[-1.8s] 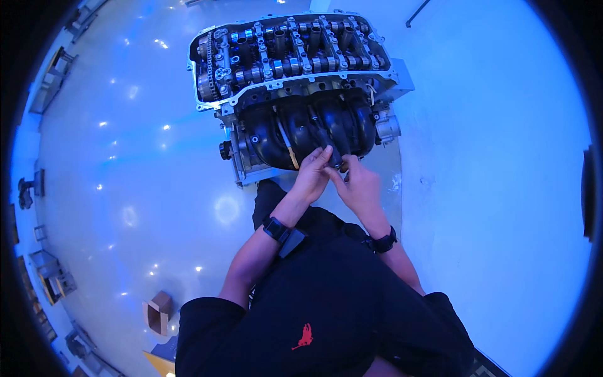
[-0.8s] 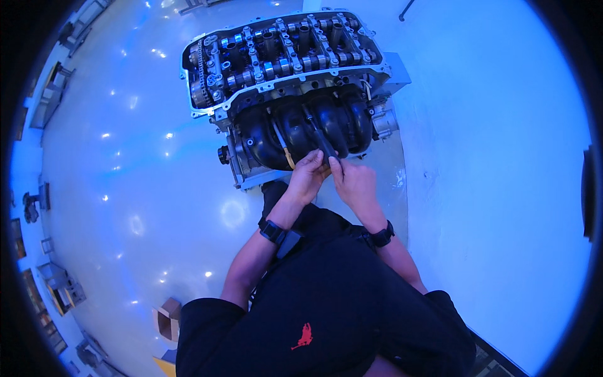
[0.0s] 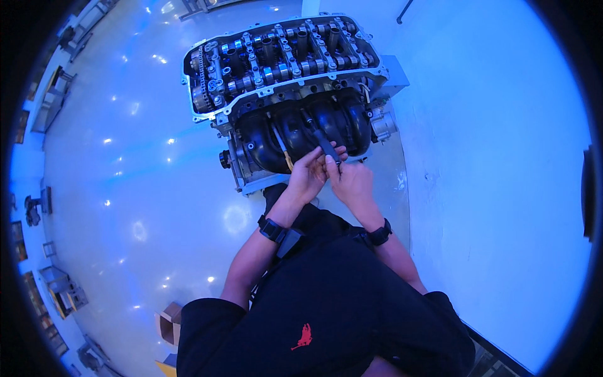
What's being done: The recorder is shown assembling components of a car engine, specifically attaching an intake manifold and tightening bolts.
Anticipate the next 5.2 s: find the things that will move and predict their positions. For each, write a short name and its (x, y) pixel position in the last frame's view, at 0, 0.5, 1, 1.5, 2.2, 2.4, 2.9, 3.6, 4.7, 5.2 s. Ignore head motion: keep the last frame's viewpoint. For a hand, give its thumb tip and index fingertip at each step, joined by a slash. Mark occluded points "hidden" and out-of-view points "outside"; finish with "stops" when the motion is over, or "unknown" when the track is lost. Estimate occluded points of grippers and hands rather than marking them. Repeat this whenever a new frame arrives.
black-handled socket wrench: (323, 142) (321, 145) (318, 144) (323, 146) (319, 144) (319, 143) (267, 184) (252, 178) stops
left hand: (320, 143)/(335, 144) (318, 141)/(334, 141) (319, 144)/(330, 145) (320, 143)/(333, 146) (325, 144)/(329, 145) (325, 144)/(329, 146) (263, 176)/(278, 179) (248, 171)/(264, 174) (247, 169)/(260, 173) (248, 168)/(260, 169)
right hand: (326, 164)/(340, 167) (324, 162)/(337, 165) (325, 158)/(334, 152) (333, 155)/(333, 157) (328, 157)/(318, 171) (331, 157)/(324, 175) (279, 215)/(291, 213) (251, 204)/(263, 205) (252, 192)/(264, 184) (248, 197)/(260, 192)

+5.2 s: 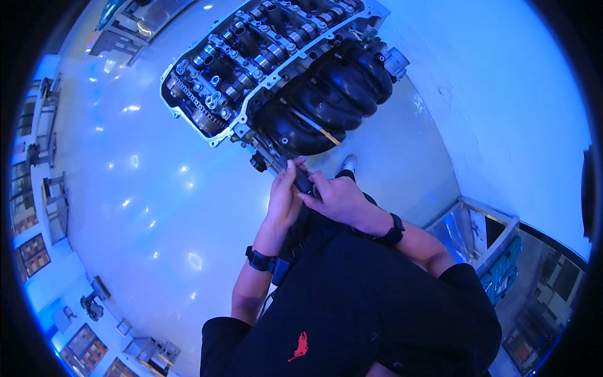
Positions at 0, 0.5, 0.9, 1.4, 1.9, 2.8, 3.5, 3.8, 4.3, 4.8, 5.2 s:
black-handled socket wrench: (295, 172) (292, 162) (290, 160) (290, 166) (289, 161) (286, 165) (289, 161) (289, 166) (287, 163) stops
right hand: (307, 191)/(315, 180) (310, 183)/(324, 172) (309, 182)/(323, 171) (306, 186)/(323, 178) (305, 193)/(320, 181) (310, 185)/(319, 173) (303, 187)/(319, 177) (299, 189)/(314, 183) (299, 191)/(310, 174) (302, 186)/(322, 182) (302, 188)/(311, 173)

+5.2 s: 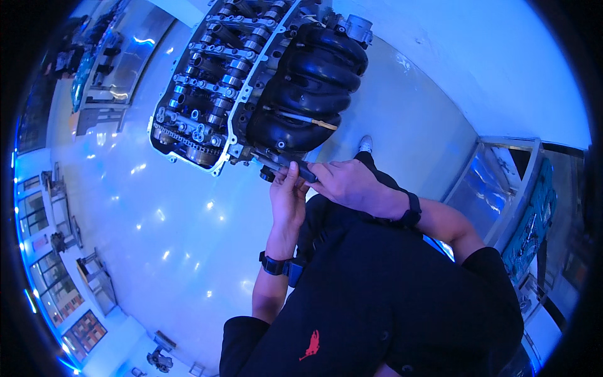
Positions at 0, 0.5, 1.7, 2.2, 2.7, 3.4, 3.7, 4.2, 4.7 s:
black-handled socket wrench: (290, 165) (292, 165) (307, 189) (408, 182) (459, 264) (466, 266) (447, 241) (410, 192) (388, 101)
small metal bolt: hidden hidden hidden hidden hidden (488, 265) (473, 226) (433, 162) (369, 73)
left hand: (289, 163)/(297, 158) (293, 168)/(299, 157) (308, 179)/(311, 176) (409, 186)/(405, 188) (461, 263)/(453, 268) (467, 273)/(463, 268) (451, 247)/(447, 241) (416, 192)/(409, 189) (395, 99)/(399, 107)
right hand: (314, 185)/(318, 167) (311, 182)/(317, 177) (324, 217)/(329, 206) (442, 265)/(442, 262) (448, 318)/(449, 319) (499, 281)/(500, 277) (486, 239)/(488, 233) (445, 168)/(443, 161) (395, 60)/(382, 54)

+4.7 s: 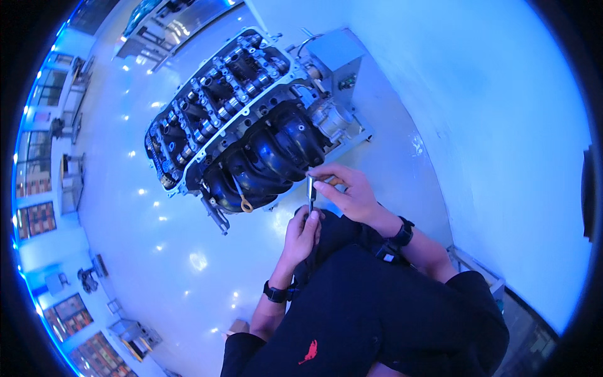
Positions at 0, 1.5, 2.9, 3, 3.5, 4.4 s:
black-handled socket wrench: (311, 206) (317, 158) (304, 152) (303, 153) (302, 153) (295, 153)
small metal bolt: (310, 174) hidden (271, 121) (271, 121) hidden hidden
left hand: (315, 209)/(320, 215) (273, 127)/(267, 123) (292, 156)/(297, 154) (293, 155)/(300, 154) (299, 151)/(308, 146) (299, 151)/(309, 149)
right hand: (322, 182)/(317, 170) (340, 187)/(335, 166) (324, 175)/(325, 168) (323, 175)/(324, 168) (316, 174)/(319, 164) (305, 175)/(313, 158)

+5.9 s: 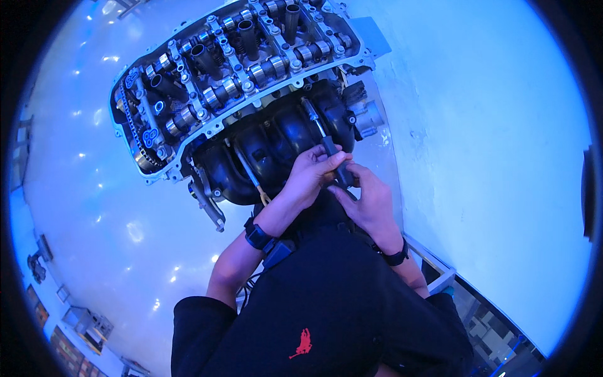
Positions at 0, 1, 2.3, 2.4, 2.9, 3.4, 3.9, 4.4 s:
left hand: (337, 151)/(345, 149) (336, 146)/(341, 140) (333, 144)/(340, 140) (332, 146)/(334, 143) (334, 145)/(337, 143) (337, 146)/(343, 140) (338, 142)/(346, 137) (341, 145)/(346, 142)
right hand: (340, 178)/(353, 166) (348, 177)/(359, 171) (348, 170)/(357, 162) (346, 178)/(357, 168) (347, 164)/(357, 164) (360, 152)/(356, 183) (347, 161)/(350, 166) (352, 157)/(352, 175)

